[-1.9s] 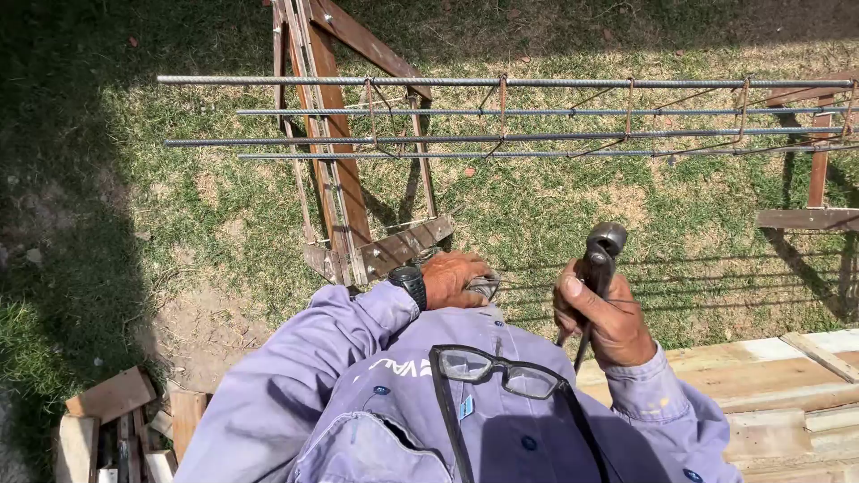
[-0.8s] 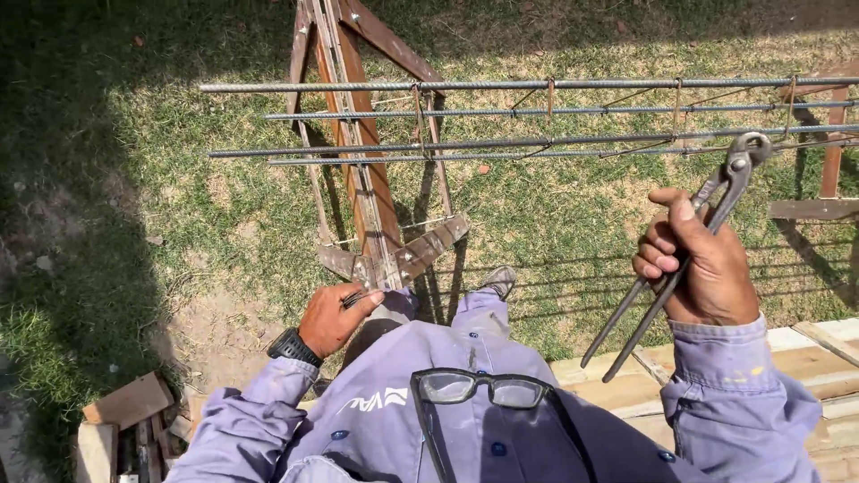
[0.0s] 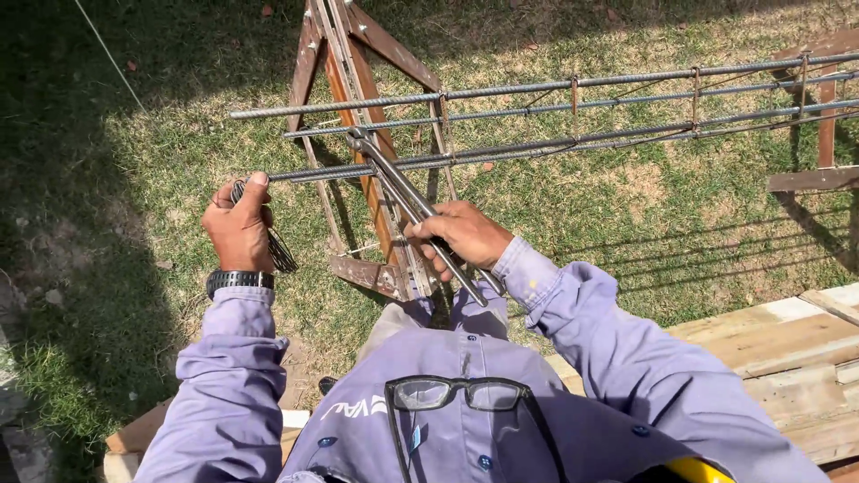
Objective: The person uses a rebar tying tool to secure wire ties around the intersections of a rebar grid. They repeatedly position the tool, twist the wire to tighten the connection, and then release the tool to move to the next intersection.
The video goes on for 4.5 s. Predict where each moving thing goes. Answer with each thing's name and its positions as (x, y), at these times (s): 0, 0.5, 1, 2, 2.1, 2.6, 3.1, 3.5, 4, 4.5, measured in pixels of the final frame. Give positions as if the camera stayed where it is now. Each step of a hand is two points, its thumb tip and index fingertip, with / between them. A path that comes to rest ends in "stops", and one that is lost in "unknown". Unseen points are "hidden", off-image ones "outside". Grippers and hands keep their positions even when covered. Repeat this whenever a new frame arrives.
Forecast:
steel rebar tying pincers: (416, 208) (432, 178) (439, 156) (458, 93) (416, 117) (452, 110) (525, 245) (451, 214) (477, 195) (404, 169)
right hand: (416, 231)/(414, 237) (421, 177)/(414, 186) (436, 160)/(433, 166) (479, 171)/(467, 110) (446, 178)/(432, 129) (471, 180)/(469, 123) (523, 302)/(521, 291) (455, 268)/(461, 256) (476, 255)/(481, 236) (413, 227)/(416, 216)

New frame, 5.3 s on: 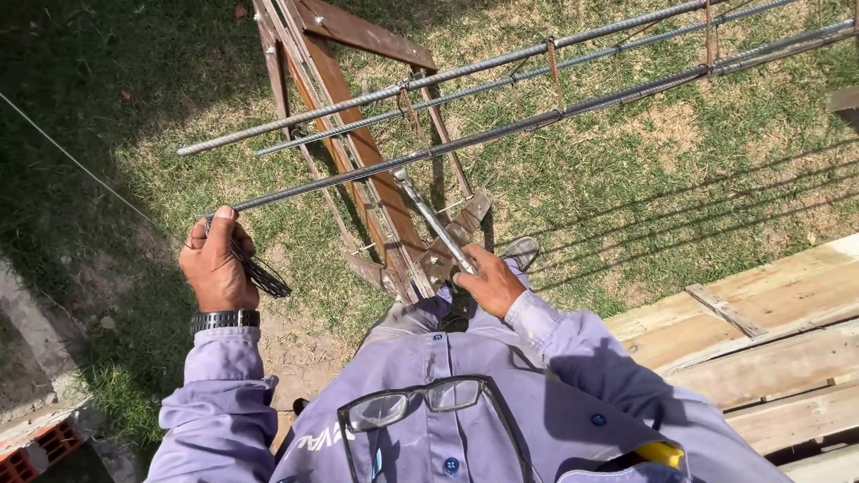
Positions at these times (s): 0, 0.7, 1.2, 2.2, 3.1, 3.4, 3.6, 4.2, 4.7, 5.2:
steel rebar tying pincers: (434, 221) (472, 219) (464, 216) (461, 231) (447, 216) (446, 219) (448, 223) (530, 210) (531, 200) (498, 236)
bundle of dark tie wire: (252, 266) (322, 159) (323, 152) (318, 244) (341, 289) (347, 291) (350, 292) (394, 294) (481, 282) hidden
short strand of tie wire: hidden hidden hidden (328, 101) (377, 154) (381, 156) (381, 158) (460, 191) (504, 147) (461, 239)
left hand: (231, 209)/(230, 219) (434, 118)/(399, 122) (421, 123)/(397, 118) (334, 224)/(335, 250) (365, 272)/(365, 287) (373, 274)/(369, 292) (376, 274)/(370, 295) (415, 283)/(407, 295) (504, 297)/(486, 242) (435, 230)/(450, 222)
right hand: (455, 281)/(453, 263) (486, 281)/(483, 264) (471, 271)/(473, 264) (483, 266)/(502, 267) (470, 255)/(490, 259) (469, 256)/(488, 260) (469, 258)/(489, 262) (506, 230)/(495, 227) (497, 221)/(494, 229) (484, 245)/(479, 245)

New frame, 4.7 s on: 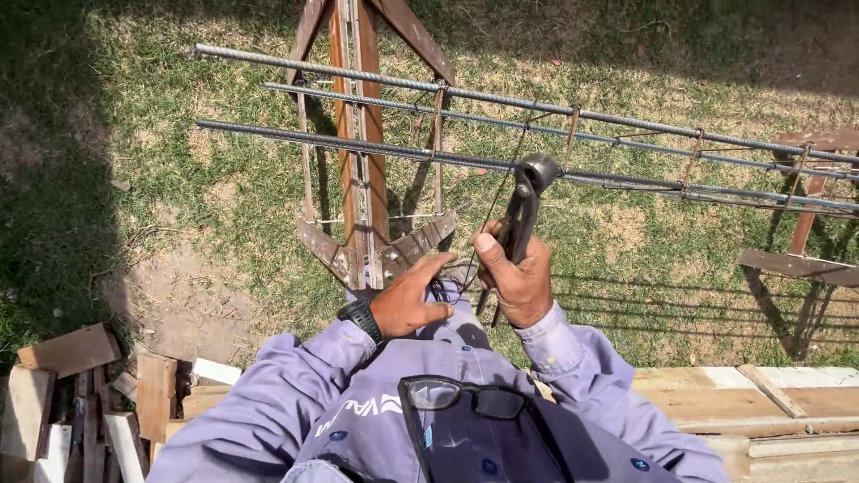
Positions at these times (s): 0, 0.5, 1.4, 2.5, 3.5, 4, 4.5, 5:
steel rebar tying pincers: (517, 228) (469, 251) (498, 199) (470, 147) (442, 165) (457, 158) (466, 159) (463, 169)
short strand of tie wire: (507, 174) (435, 241) (435, 149) (437, 136) (433, 157) stops
left hand: (454, 307)/(455, 253) (416, 223)/(430, 222) (433, 161)/(421, 176) (428, 161)/(426, 159) (432, 174)/(427, 173) (441, 165)/(433, 159) (441, 162)/(431, 161) (434, 164)/(428, 163)
right hand: (480, 235)/(473, 242) (454, 254)/(448, 253) (471, 186)/(475, 197) (450, 128)/(444, 134) (445, 181)/(451, 171) (454, 181)/(472, 155) (439, 142)/(442, 140) (450, 138)/(442, 140)

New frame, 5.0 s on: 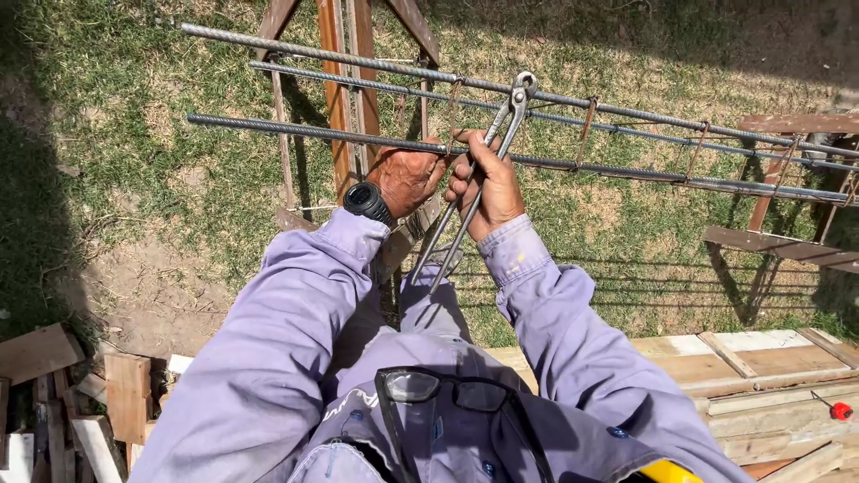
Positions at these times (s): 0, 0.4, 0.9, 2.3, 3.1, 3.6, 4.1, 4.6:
steel rebar tying pincers: (483, 168) (478, 171) (483, 168) (465, 146) (452, 128) (474, 152) (474, 266) (459, 251)
short strand of tie wire: (450, 149) (448, 150) (451, 152) (441, 156) (435, 159) (447, 162) (451, 169) (448, 160)
left hand: (446, 159)/(439, 158) (445, 158)/(437, 159) (446, 162)/(440, 162) (453, 195)/(438, 159) (449, 180)/(447, 169) (440, 184)/(449, 165) stops
right hand: (471, 135)/(461, 136) (485, 121)/(460, 138) (466, 134)/(458, 139) (434, 149)/(447, 141) (435, 148)/(438, 141) (447, 148)/(457, 131) (475, 305)/(463, 301) (463, 291)/(451, 260)

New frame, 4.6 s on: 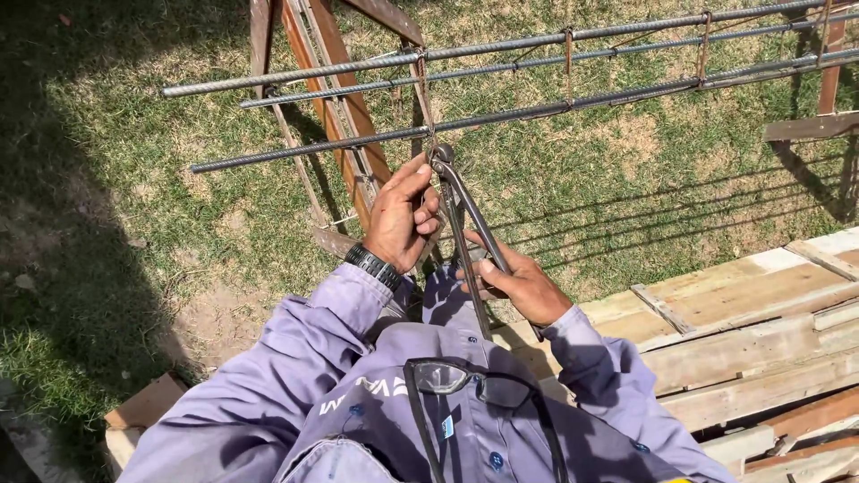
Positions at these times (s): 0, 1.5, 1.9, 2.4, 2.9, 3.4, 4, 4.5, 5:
steel rebar tying pincers: (467, 225) (447, 182) (456, 192) (466, 221) (463, 212) (449, 225) (458, 222) (453, 216) (461, 229)
left hand: (425, 169)/(428, 154) (469, 157)/(444, 164) (476, 148)/(471, 173) (485, 163)/(477, 205) (516, 199)/(486, 218) (480, 219)/(456, 224) (476, 222)/(475, 237) (487, 228)/(474, 238) (484, 204)/(478, 234)
right hand: (478, 263)/(464, 236) (462, 224)/(468, 217) (468, 232)/(479, 235) (472, 284)/(476, 267) (479, 256)/(473, 271) (459, 309)/(452, 273) (449, 309)/(465, 315) (457, 292)/(474, 305) (454, 303)/(468, 299)

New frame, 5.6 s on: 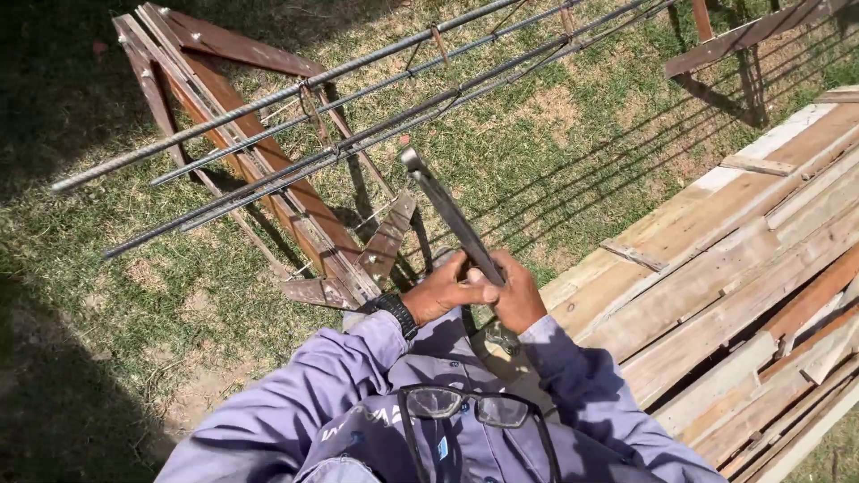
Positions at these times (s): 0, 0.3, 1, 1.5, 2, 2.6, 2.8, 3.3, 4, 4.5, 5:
steel rebar tying pincers: (454, 219) (552, 157) (726, 169) (546, 256) (591, 241) (680, 49) (614, 15) (490, 76) stops
bundle of dark tie wire: (494, 331) (493, 333) (327, 361) (315, 388) (438, 422) (391, 415) (377, 434) (342, 442) (296, 427) (325, 405) (345, 322)
left hand: (507, 294)/(492, 248) (537, 314)/(536, 299) (439, 301)/(390, 338) (435, 329)/(394, 369) (481, 349)/(485, 390) (389, 385)/(402, 414) (366, 397)/(391, 416) (324, 394)/(349, 412) (279, 386)/(304, 406) (297, 314)/(327, 330) (326, 254)/(341, 278)
right hand: (477, 267)/(481, 263) (530, 232)/(515, 215) (700, 156)/(691, 165) (545, 285)/(554, 289) (581, 273)/(589, 280) (661, 45)/(656, 46) (590, 9)/(589, 13) (498, 95)/(510, 93) (347, 171)/(333, 136) (345, 197)/(345, 188) (353, 163)/(357, 157)

